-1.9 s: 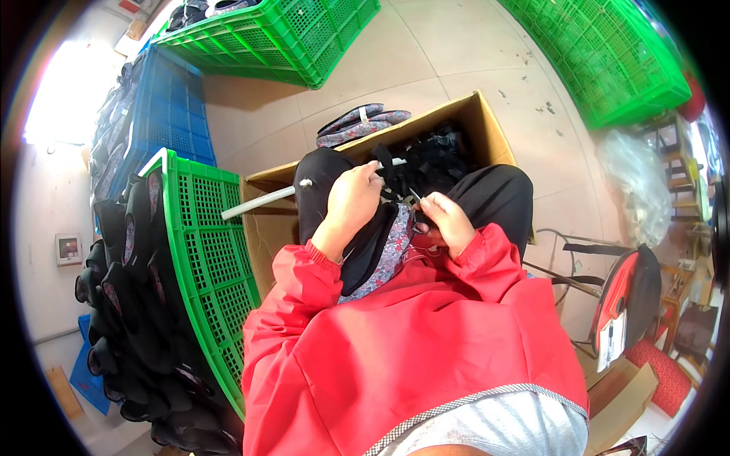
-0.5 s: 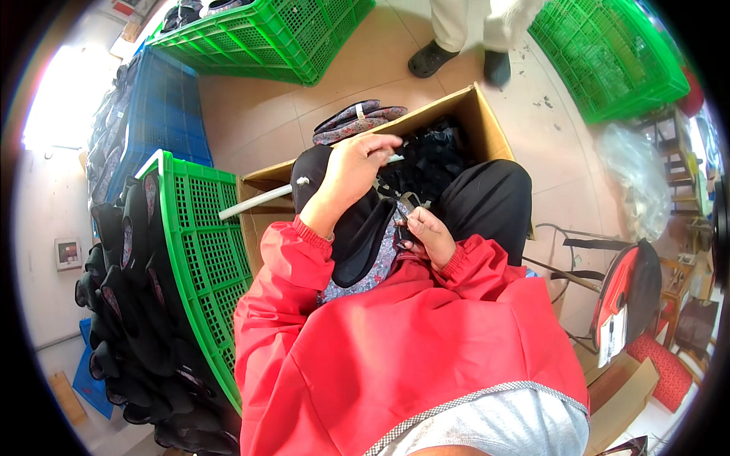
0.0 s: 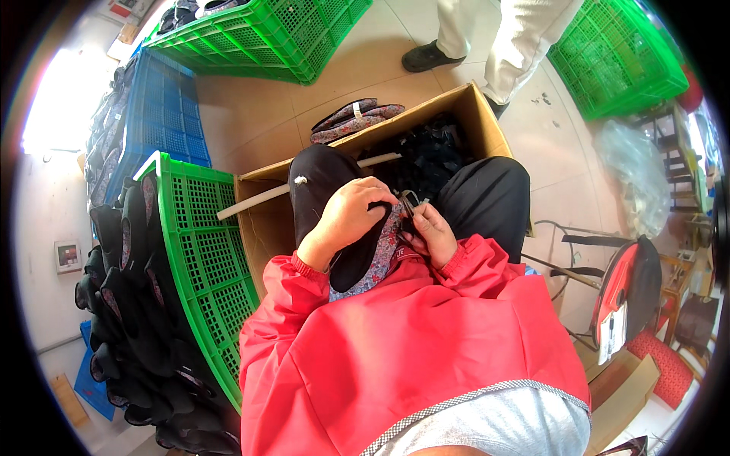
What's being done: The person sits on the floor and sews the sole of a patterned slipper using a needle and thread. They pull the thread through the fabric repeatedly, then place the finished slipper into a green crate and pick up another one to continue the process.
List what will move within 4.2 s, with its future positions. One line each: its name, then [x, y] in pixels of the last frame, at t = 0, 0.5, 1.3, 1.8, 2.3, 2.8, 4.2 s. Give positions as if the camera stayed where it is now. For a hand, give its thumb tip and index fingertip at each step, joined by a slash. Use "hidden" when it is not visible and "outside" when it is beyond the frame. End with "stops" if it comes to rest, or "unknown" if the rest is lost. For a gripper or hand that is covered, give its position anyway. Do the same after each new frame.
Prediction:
left hand: [379, 211]/[392, 201] [380, 209]/[388, 200] [383, 208]/[389, 199] [381, 208]/[387, 197] [144, 239]/[85, 165] unknown
right hand: [416, 213]/[408, 218] [398, 226]/[401, 218] [399, 219]/[403, 214] [412, 207]/[408, 210] [393, 219]/[398, 203] stops

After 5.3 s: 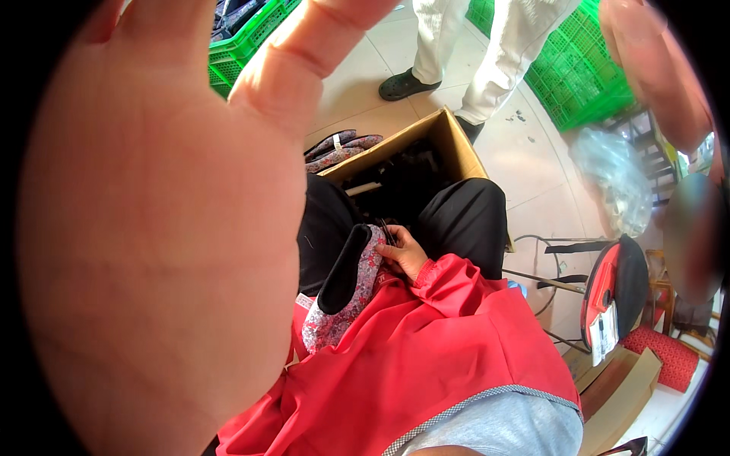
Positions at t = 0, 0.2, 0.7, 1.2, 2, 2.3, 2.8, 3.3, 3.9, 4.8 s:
floral slipper with black sole: [347, 279] [346, 278] [358, 257] [367, 241] [349, 280] [350, 276] [361, 269] [365, 267] [358, 270] [357, 270]
small thread snips: [387, 234] [385, 234] [385, 236] [387, 233] [393, 232] [393, 232] [402, 212] [392, 215] [383, 233] [373, 237]
left hand: [251, 370]/[210, 255] [263, 369]/[239, 234] [453, 338]/[541, 177] [631, 338]/[679, 267] [343, 216]/[341, 203] [354, 237]/[350, 224] [354, 238]/[348, 237] [356, 242]/[351, 240] [346, 235]/[354, 216] [347, 231]/[350, 224]
right hand: [376, 246]/[380, 230] [377, 246]/[381, 231] [376, 245]/[380, 230] [380, 247]/[385, 231] [382, 245]/[387, 228] [382, 245]/[386, 227] [398, 224]/[399, 206] [391, 226]/[384, 210] [381, 243]/[377, 229] [366, 249]/[368, 228]

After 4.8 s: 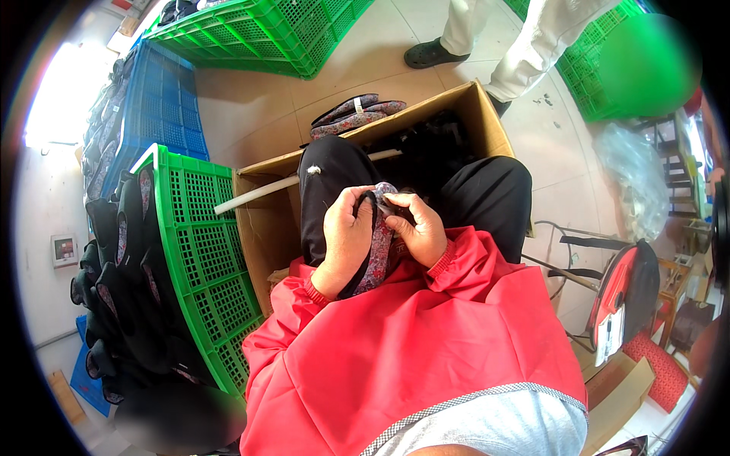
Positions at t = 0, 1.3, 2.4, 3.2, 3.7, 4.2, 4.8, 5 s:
floral slipper with black sole: [375, 242] [396, 235] [400, 203] [387, 229] [376, 246] [374, 245] [319, 195] [331, 200]
small thread snips: [396, 207] [416, 184] [425, 156] [421, 194] [407, 199] [402, 186] [409, 196] [432, 186]
left hand: [368, 198]/[371, 191] [396, 216]/[386, 211] [387, 184]/[383, 142] [377, 210]/[387, 196] [374, 213]/[386, 209] [346, 189]/[387, 195] [248, 184]/[275, 158] [240, 198]/[263, 180]
right hand: [387, 219]/[391, 197] [411, 183]/[396, 188] [412, 168]/[409, 148] [416, 212]/[411, 204] [398, 220]/[388, 202] [389, 212]/[372, 191] [392, 208]/[388, 196] [404, 198]/[406, 187]

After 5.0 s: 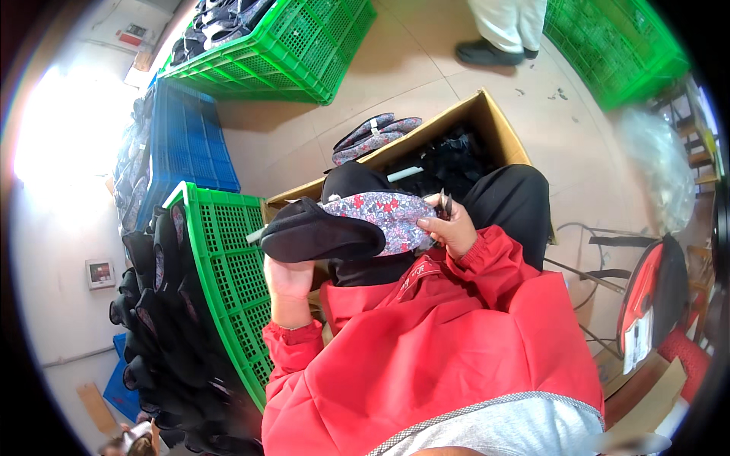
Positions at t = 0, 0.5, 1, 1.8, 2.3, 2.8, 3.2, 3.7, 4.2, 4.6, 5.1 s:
floral slipper with black sole: [348, 227] [368, 224] [397, 232] [394, 236] [389, 238] [382, 240] [396, 237] [400, 237] [400, 241] stops
small thread snips: [445, 205] [454, 206] [436, 215] [432, 218] [431, 217] [430, 217] [432, 219] [435, 218] [428, 216] [435, 213] [425, 217]
left hand: [264, 229]/[283, 212] [321, 224]/[316, 218] [394, 225]/[392, 215] [399, 221]/[391, 216] [396, 218]/[390, 217] [395, 215]/[386, 212] [401, 219]/[394, 220] [400, 223]/[396, 219] [398, 219]/[391, 219] [397, 214]/[391, 214] [401, 223]/[395, 220]
right hand: [418, 220]/[420, 208] [422, 226]/[424, 209] [413, 238]/[414, 217] [415, 238]/[412, 217] [415, 236]/[413, 218] [418, 236]/[416, 217] [420, 236]/[417, 217] [422, 234]/[419, 217] [432, 234]/[422, 210] [436, 222]/[428, 207] [431, 236]/[420, 214]

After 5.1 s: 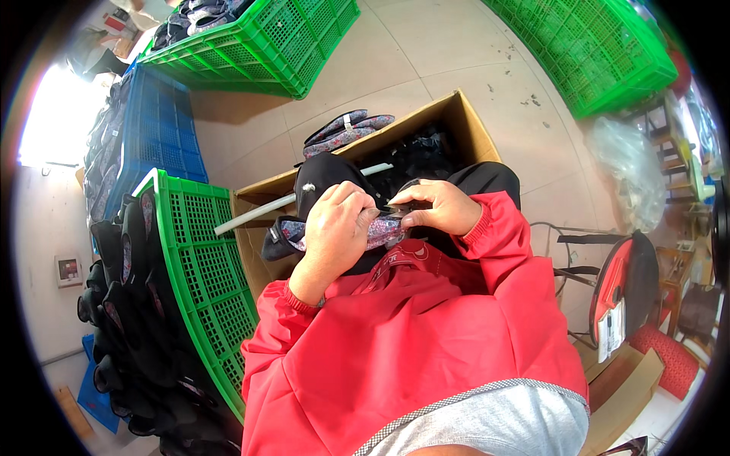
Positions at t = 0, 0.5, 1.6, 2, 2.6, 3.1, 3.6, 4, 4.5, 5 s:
small thread snips: [398, 207] [390, 210] [396, 212] [399, 207] [400, 195] [397, 192] [400, 197] [389, 201] [383, 202] [384, 206]
left hand: [374, 212]/[369, 209] [371, 210]/[369, 209] [364, 194]/[360, 196] [359, 188]/[356, 188] [366, 208]/[368, 201] [369, 202]/[370, 200] [360, 197]/[357, 196] [363, 198]/[359, 196] [364, 196]/[362, 195] [368, 198]/[367, 196]
right hand: [403, 226]/[393, 206] [394, 226]/[386, 205] [399, 226]/[397, 202] [394, 222]/[395, 197] [393, 209]/[393, 189] [396, 201]/[390, 185] [395, 212]/[392, 189] [385, 217]/[385, 190] [388, 214]/[385, 193] [387, 220]/[383, 200]

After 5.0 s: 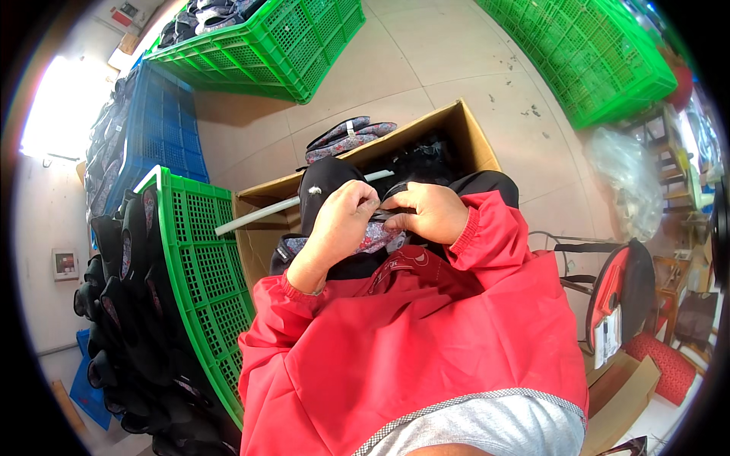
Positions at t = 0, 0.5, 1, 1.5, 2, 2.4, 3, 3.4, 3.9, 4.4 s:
small thread snips: [388, 211] [402, 207] [399, 202] [390, 209] [387, 210] [385, 210] [404, 198] [418, 201] [412, 204] [405, 201]
right hand: [391, 225]/[387, 205] [402, 220]/[396, 201] [398, 214]/[391, 197] [399, 222]/[392, 203] [396, 221]/[390, 206] [392, 221]/[388, 208] [404, 206]/[398, 191] [396, 213]/[395, 200] [386, 215]/[386, 205] [408, 206]/[402, 192]

